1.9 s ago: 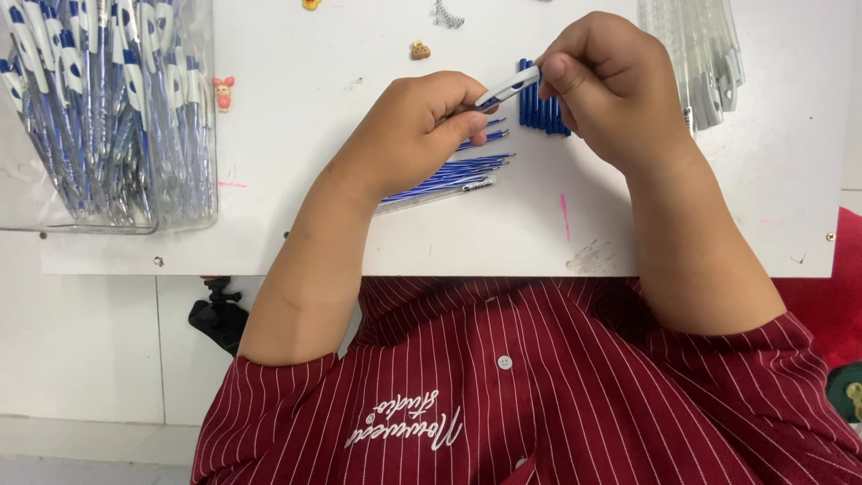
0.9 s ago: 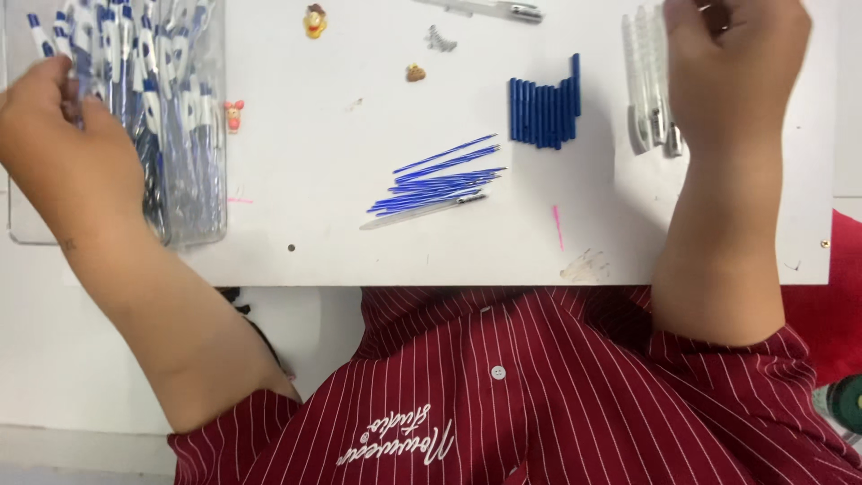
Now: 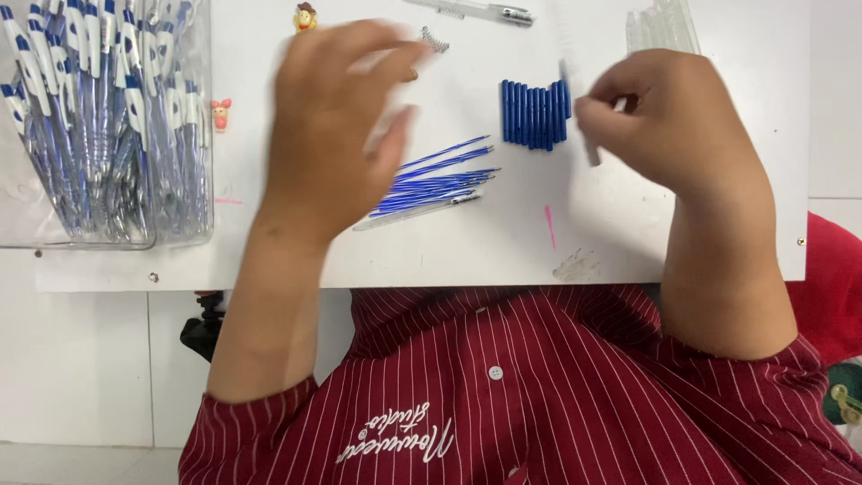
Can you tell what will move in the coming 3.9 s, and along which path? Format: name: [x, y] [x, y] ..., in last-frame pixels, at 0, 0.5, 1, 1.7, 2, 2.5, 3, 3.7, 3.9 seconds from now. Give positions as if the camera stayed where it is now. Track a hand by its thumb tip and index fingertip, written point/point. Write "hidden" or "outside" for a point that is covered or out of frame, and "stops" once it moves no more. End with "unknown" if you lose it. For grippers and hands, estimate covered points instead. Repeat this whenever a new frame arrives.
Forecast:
clear pen barrel with white clip: [579, 102] [477, 58] [376, 14] [437, 38] [433, 37] [404, 26] [425, 22] [468, 67] [473, 72]
thin blue ink refill: [442, 152] [442, 152] [442, 152] [442, 152] [442, 152] [442, 152] [434, 154] [581, 20] [573, 24]
left hand: [403, 105]/[424, 53] outside [378, 24]/[381, 10] [433, 53]/[440, 29] [439, 53]/[442, 18] [411, 30]/[420, 18] [417, 39]/[423, 19] [454, 82]/[461, 75] [460, 91]/[468, 83]
right hand: [594, 112]/[591, 137] [495, 6]/[518, 19] [465, 33]/[461, 43] [518, 17]/[511, 23] [510, 10]/[536, 52] [518, 83]/[518, 75] [489, 133]/[479, 140] [584, 22]/[586, 15] [559, 34]/[565, 37]

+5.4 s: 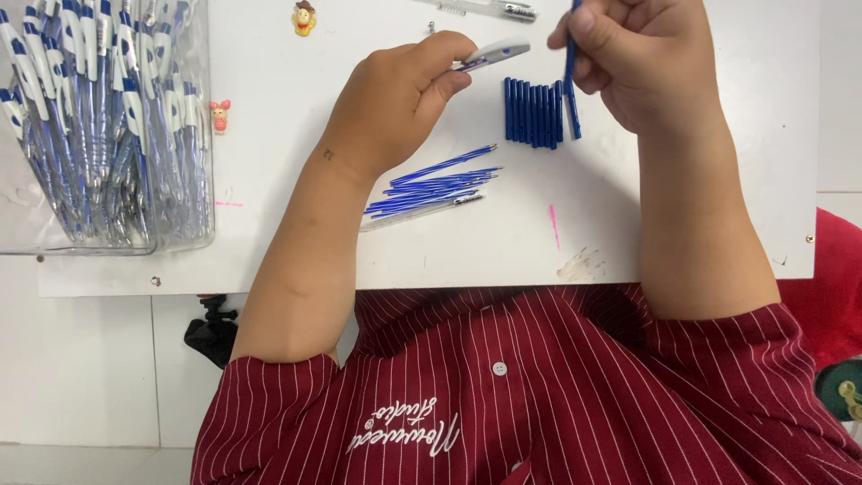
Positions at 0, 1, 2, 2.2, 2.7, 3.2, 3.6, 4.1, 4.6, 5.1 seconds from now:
clear pen barrel with white clip: [469, 63] [468, 64] [472, 66] [474, 66] [298, 39] [72, 80] [94, 82] hidden hidden hidden
clear pen barrel with white clip: hidden hidden hidden hidden hidden hidden [619, 72] [568, 53] [388, 66] [380, 14]
dark blue pen plunger: [571, 54] [545, 24] [535, 35] [536, 39] hidden hidden hidden hidden hidden hidden
left hand: [458, 77]/[464, 70] [459, 82]/[462, 78] [465, 83]/[463, 85] [464, 84]/[468, 88] [309, 35]/[323, 11] [68, 114]/[52, 73] [102, 110]/[76, 90] [267, 71]/[208, 9] [411, 49]/[412, 29] [384, 31]/[380, 8]
right hand: [573, 13]/[572, 32] [567, 3]/[552, 16] [550, 16]/[544, 38] [550, 23]/[542, 33] outside/[634, 14] outside/[683, 7] [615, 62]/[632, 69] outside/[591, 16] [488, 53]/[478, 63] [461, 20]/[471, 27]

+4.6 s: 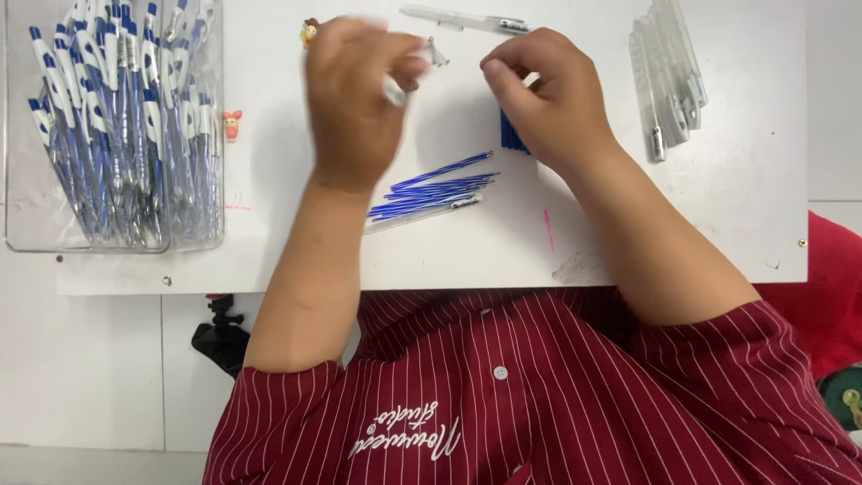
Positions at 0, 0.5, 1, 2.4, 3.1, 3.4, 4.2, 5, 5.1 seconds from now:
clear pen barrel with white clip: [401, 78] [394, 32] [411, 71] [439, 94] [413, 52] [415, 53] [445, 84] [437, 80] [439, 79]
thin blue ink refill: [442, 171] [442, 171] [442, 171] [442, 171] [441, 176] [439, 172] [537, 42] hidden hidden
small metal spring: hidden hidden [467, 53] [485, 79] hidden hidden hidden hidden hidden
left hand: [424, 62]/[425, 45] [397, 47]/[394, 26] [422, 78]/[418, 57] [441, 101]/[456, 89] [414, 64]/[425, 57] [416, 68]/[421, 57] [449, 91]/[455, 80] [436, 92]/[439, 78] [436, 92]/[439, 78]
right hand: [496, 66]/[486, 76] [470, 37]/[480, 44] [480, 57]/[488, 54] [502, 78]/[493, 80] [467, 171]/[461, 168] [465, 156]/[465, 159] [544, 36]/[558, 31] [562, 93]/[573, 97] [571, 108]/[583, 112]

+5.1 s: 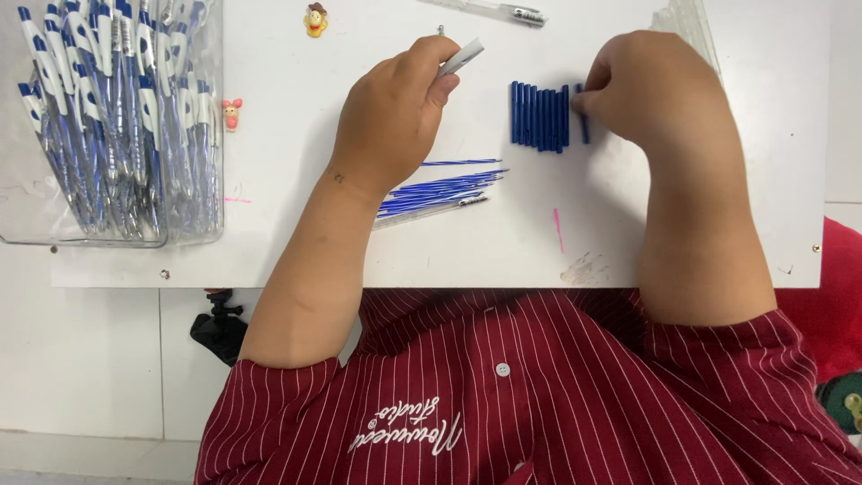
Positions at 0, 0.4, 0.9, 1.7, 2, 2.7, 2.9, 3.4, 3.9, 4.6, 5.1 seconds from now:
clear pen barrel with white clip: [448, 66] [455, 72] [469, 83] [468, 81] [463, 83] [475, 87] [475, 87] [478, 92] [469, 79] [42, 77] hidden
dark blue pen plunger: [582, 113] [548, 58] [548, 34] [533, 42] [517, 52] hidden hidden hidden [518, 47] hidden hidden
left hand: [445, 80]/[449, 65] [454, 82]/[459, 81] [469, 92]/[475, 95] [470, 88]/[480, 81] [469, 96]/[489, 68] [467, 104]/[465, 130] [468, 107]/[465, 131] [466, 109]/[462, 132] [453, 96]/[459, 111] [44, 108]/[20, 51] [226, 97]/[216, 53]
right hand: [582, 98]/[594, 103] [555, 65]/[557, 66] [568, 22]/[568, 9] [542, 32]/[553, 24] [530, 35]/[525, 38] [527, 38]/[524, 61] [524, 40]/[519, 68] [532, 28]/[541, 91] [551, 15]/[531, 77] outside [644, 108]/[666, 120]

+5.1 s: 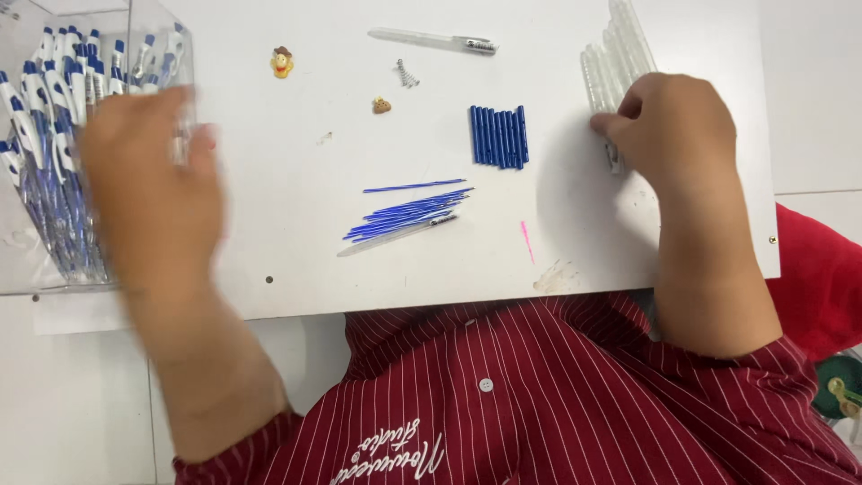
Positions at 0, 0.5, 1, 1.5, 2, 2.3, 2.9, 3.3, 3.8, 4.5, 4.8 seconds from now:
clear pen barrel with white clip: [601, 110] [565, 108] [352, 30] [367, 48] [403, 70] [412, 81] [409, 77] [400, 79] [414, 79] [420, 87] [416, 81]
small metal spring: hidden hidden hidden [422, 69] [424, 84] [426, 94] [429, 87] [435, 82] [443, 76] [466, 43] hidden
tangled metal springs: [405, 74] [405, 74] [405, 74] [410, 76] [406, 90] [415, 98] [413, 92] [430, 126] stops
left hand: [201, 132]/[190, 93] [427, 115]/[447, 85] [343, 69]/[353, 46] [376, 83]/[362, 78] [414, 105]/[405, 87] [414, 102]/[403, 121] [414, 105]/[405, 114] [394, 101]/[380, 124] [421, 98]/[406, 127] [421, 104]/[415, 131] [424, 105]/[429, 105]
right hand: [604, 116]/[626, 126] [577, 103]/[589, 118] [453, 39]/[456, 51] [446, 72]/[447, 72] [439, 86]/[441, 89] [439, 83]/[444, 96] [445, 80]/[448, 82] [448, 86]/[452, 88] [455, 58]/[451, 56] [472, 29]/[468, 27] [479, 15]/[514, 59]

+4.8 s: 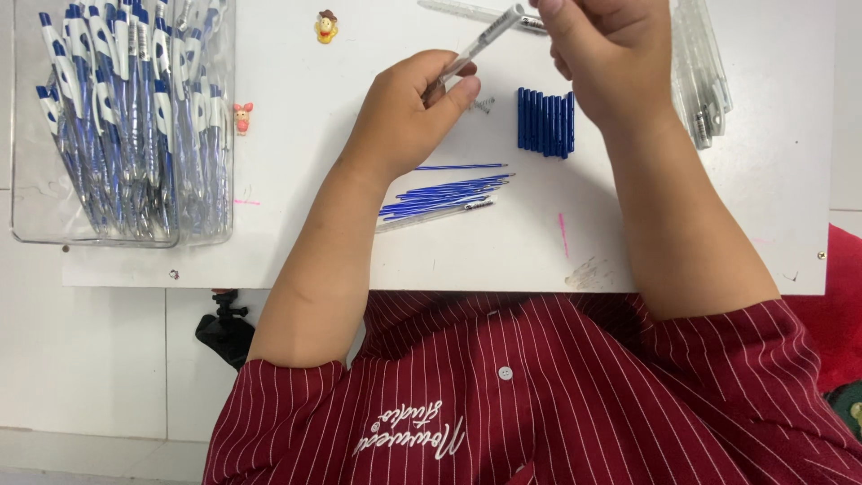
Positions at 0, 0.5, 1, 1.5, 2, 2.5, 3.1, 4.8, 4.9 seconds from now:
clear pen barrel with white clip: [465, 58] [458, 49] [464, 59] [463, 60] [469, 56] [470, 57] [477, 60] [460, 77] [454, 76]
dark blue pen plunger: [523, 119] [524, 114] [509, 118] [505, 67] [551, 9] [541, 4] [521, 27] [543, 11] [554, 38]
left hand: [471, 85]/[475, 86] [451, 63]/[450, 80] [457, 73]/[457, 80] [458, 73]/[456, 82] [464, 78]/[468, 84] [464, 79]/[469, 81] [467, 81]/[466, 95] [448, 94]/[468, 99] [442, 90]/[460, 95]
right hand: outside/[573, 41] [514, 94]/[531, 97] [499, 91]/[528, 97] [513, 71]/[517, 77] outside outside/[582, 8] [543, 9]/[525, 24] [583, 7]/[574, 32] [600, 10]/[577, 21]

